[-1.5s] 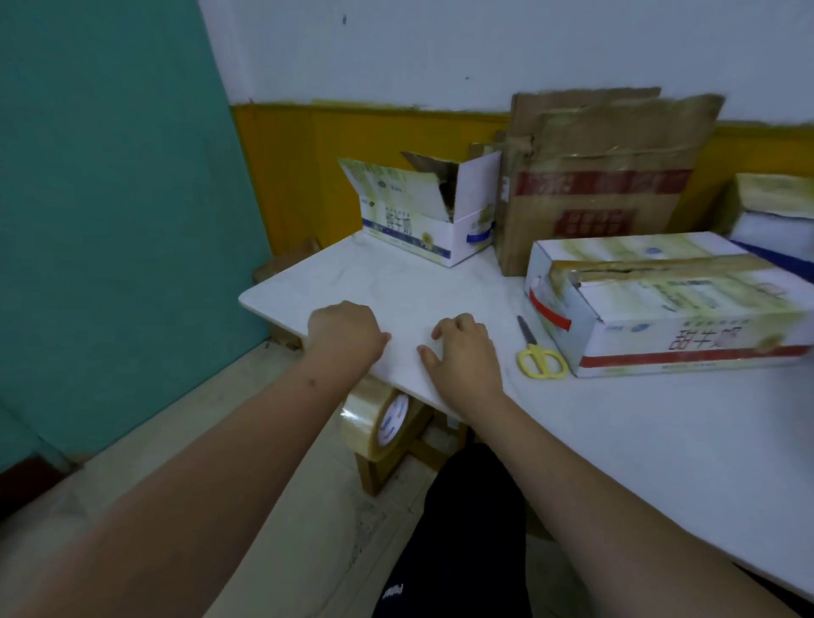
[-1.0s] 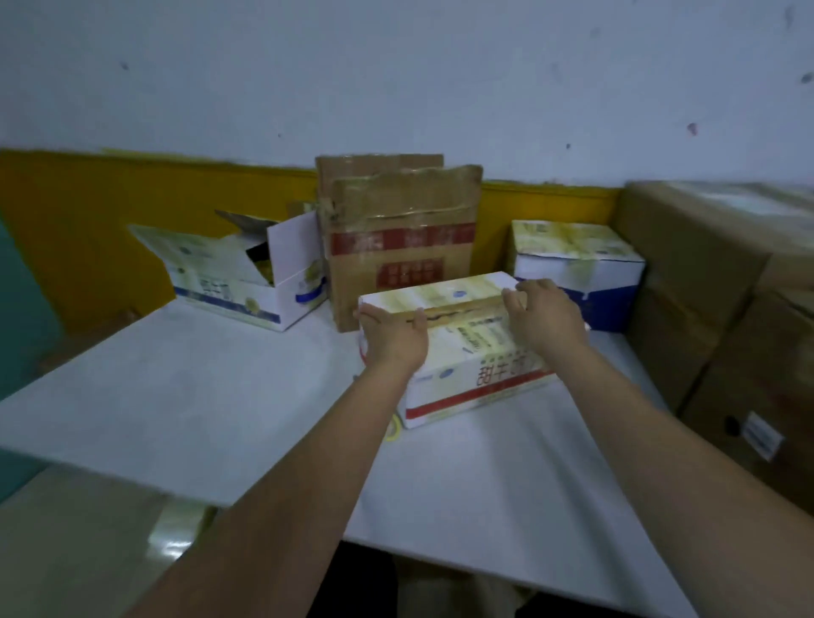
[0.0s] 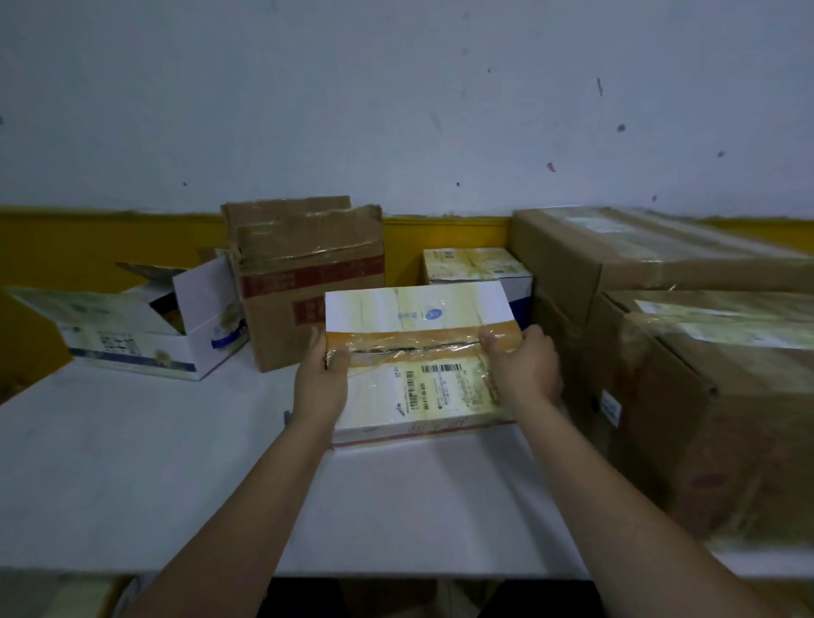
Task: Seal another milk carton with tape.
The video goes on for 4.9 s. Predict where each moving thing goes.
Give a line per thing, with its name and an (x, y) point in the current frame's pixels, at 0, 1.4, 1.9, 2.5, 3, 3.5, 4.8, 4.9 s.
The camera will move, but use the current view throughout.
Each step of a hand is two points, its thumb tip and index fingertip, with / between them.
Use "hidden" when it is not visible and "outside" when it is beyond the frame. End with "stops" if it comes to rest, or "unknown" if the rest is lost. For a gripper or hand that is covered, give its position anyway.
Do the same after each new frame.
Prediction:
white milk carton with red stripe: (422, 363) (452, 375) stops
roll of clear packing tape: (95, 599) (95, 599) outside outside (57, 528) (375, 448) (388, 473) (390, 472)
left hand: (341, 341)/(332, 320) (154, 410)/(164, 424) (107, 548)/(103, 550) (87, 572)/(77, 617) (138, 417)/(144, 434) (392, 378)/(385, 355) (385, 404)/(367, 402) (382, 394)/(361, 393)
right hand: (484, 328)/(515, 340) (277, 377)/(267, 370) (146, 485)/(130, 494) (84, 539)/(65, 544) (142, 415)/(135, 399) (366, 335)/(368, 336) (359, 383)/(355, 355) (360, 381)/(356, 352)

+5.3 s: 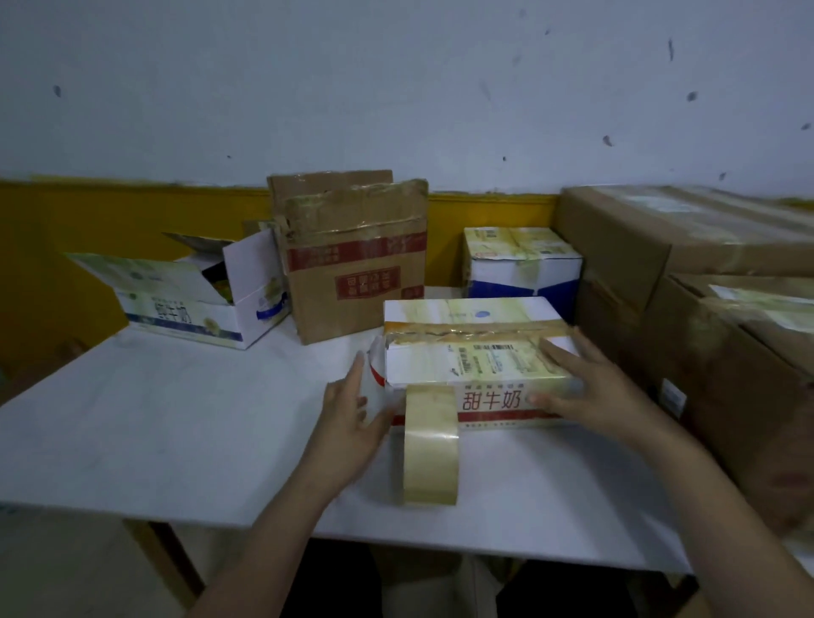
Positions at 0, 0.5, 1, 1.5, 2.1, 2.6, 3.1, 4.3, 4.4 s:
white milk carton with red stripe: (477, 363) (499, 347) (509, 301) (499, 307) (493, 306) (498, 300) (522, 363) (495, 365) (496, 363)
roll of clear packing tape: (431, 446) (413, 357) (432, 254) (446, 194) (426, 348) (419, 363) (416, 334) (399, 444) (399, 444)
left hand: (400, 395)/(374, 343) (400, 324)/(398, 303) (426, 204)/(427, 225) (461, 148)/(447, 209) (438, 295)/(447, 315) (434, 301)/(437, 337) (424, 286)/(439, 320) (393, 336)/(376, 352) (414, 358)/(414, 359)
right hand: (526, 388)/(538, 340) (528, 322)/(551, 316) (531, 260)/(565, 277) (478, 238)/(473, 223) (482, 222)/(482, 224) (425, 256)/(439, 224) (438, 275)/(457, 293) (494, 351)/(515, 311) (524, 394)/(554, 340)

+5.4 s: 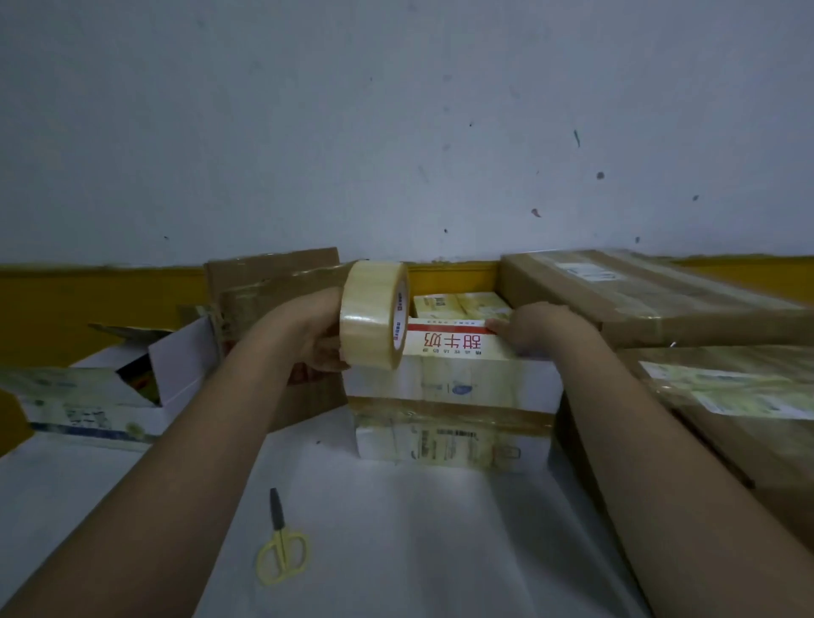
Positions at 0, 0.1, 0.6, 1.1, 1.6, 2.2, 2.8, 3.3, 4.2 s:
white milk carton with red stripe: (454, 395) (450, 393) (456, 385) (463, 402) (468, 442) (456, 467) stops
roll of clear packing tape: (375, 315) (378, 304) (392, 438) (395, 433) (413, 401) (359, 585) (348, 582) stops
yellow-handled scissors: (280, 542) (280, 542) (280, 542) (280, 542) (280, 542) (280, 542) (281, 530) (278, 449) (471, 497)
left hand: (375, 300)/(372, 328) (362, 255)/(375, 294) (406, 394)/(417, 424) (393, 386)/(413, 408) (409, 361)/(426, 381) (370, 495)/(387, 544) (306, 524)/(261, 534) (283, 430)/(288, 465) (383, 502)/(389, 512)
right hand: (486, 318)/(516, 325) (455, 320)/(462, 305) (422, 317)/(446, 303) (433, 333)/(455, 330) (412, 339)/(409, 356) (405, 379)/(405, 363) (342, 412)/(343, 401) (318, 413)/(327, 427) (442, 486)/(489, 557)

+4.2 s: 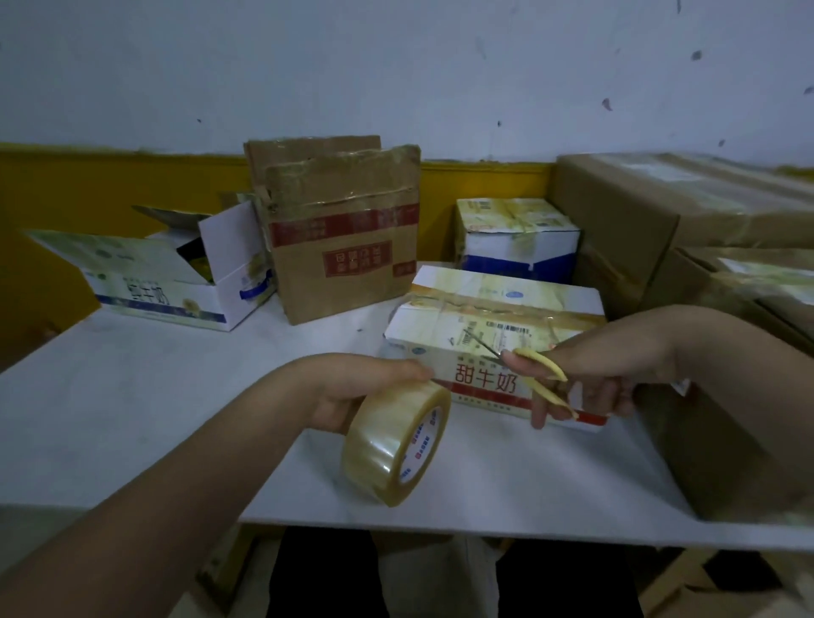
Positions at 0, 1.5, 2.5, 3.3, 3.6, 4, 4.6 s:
roll of clear packing tape: (397, 441) (265, 473) (176, 594) hidden hidden hidden hidden
yellow-handled scissors: (528, 367) (412, 432) stops
left hand: (434, 373)/(436, 385) (279, 397)/(287, 398) (191, 482)/(158, 448) (360, 307)/(360, 301) (432, 319)/(450, 306) (449, 317)/(454, 302) (471, 337)/(459, 307)
right hand: (500, 355)/(535, 426) (272, 382)/(285, 391) (191, 469)/(221, 465) (406, 313)/(408, 318) (518, 328)/(522, 317) (499, 331)/(507, 302) (503, 360)/(487, 313)

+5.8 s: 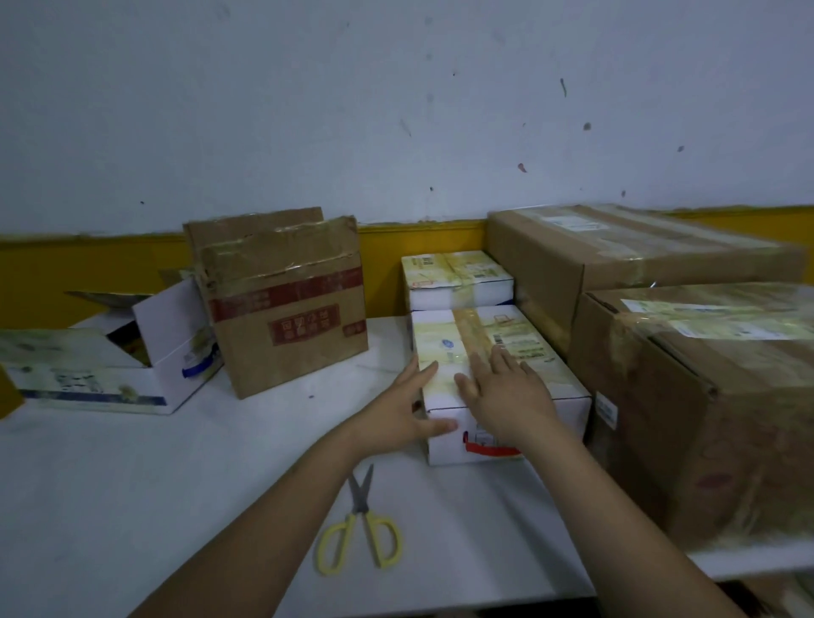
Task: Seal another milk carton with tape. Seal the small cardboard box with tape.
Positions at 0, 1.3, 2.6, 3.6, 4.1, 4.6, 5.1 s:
white milk carton with red stripe: (493, 380) (472, 382) stops
small brown cardboard box with red stripe: (282, 303) (301, 343) (314, 374) (319, 358) stops
left hand: (462, 421)/(434, 357) (294, 342)/(298, 288) (276, 353)/(312, 324) (314, 288)/(292, 286) (218, 317)/(208, 303) (208, 355)/(218, 344) (225, 364)/(222, 326)
right hand: (462, 372)/(476, 345) (388, 264)/(359, 268) (402, 288)/(359, 290) (420, 301)/(393, 274) (378, 288)/(385, 294) (306, 328)/(330, 312) (310, 350)/(292, 310)

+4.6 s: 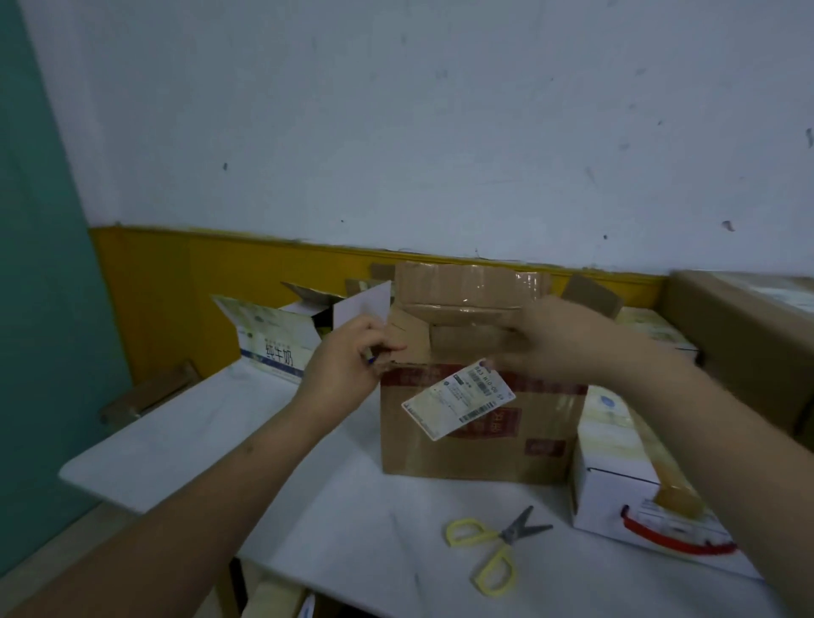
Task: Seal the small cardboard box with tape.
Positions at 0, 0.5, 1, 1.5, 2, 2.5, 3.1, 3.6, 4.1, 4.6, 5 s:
roll of clear packing tape: (280, 601) (280, 601) (280, 601) outside outside (281, 552) (478, 374) (499, 429) (458, 371) (436, 393) (452, 394)
small brown cardboard box with red stripe: (483, 389) (479, 386) (477, 381) (480, 369) (480, 369) (480, 369) (480, 369) (473, 372) (476, 363) (483, 374) (477, 365)
left hand: (393, 360)/(403, 352) (410, 372)/(412, 338) (394, 335)/(394, 323) (299, 541)/(269, 533) (286, 569)/(293, 596) (335, 466)/(338, 481) (374, 207)/(392, 225) (457, 372)/(447, 354) (447, 363)/(427, 363) (441, 366)/(426, 351) (443, 367)/(417, 305)
right hand: (486, 358)/(507, 347) (484, 378)/(470, 337) (472, 383)/(481, 339) (310, 493)/(310, 484) (259, 525)/(242, 549) (338, 441)/(342, 441) (462, 302)/(447, 312) (497, 326)/(482, 329) (473, 307)/(463, 306) (426, 318)/(426, 318) (419, 328)/(426, 331)

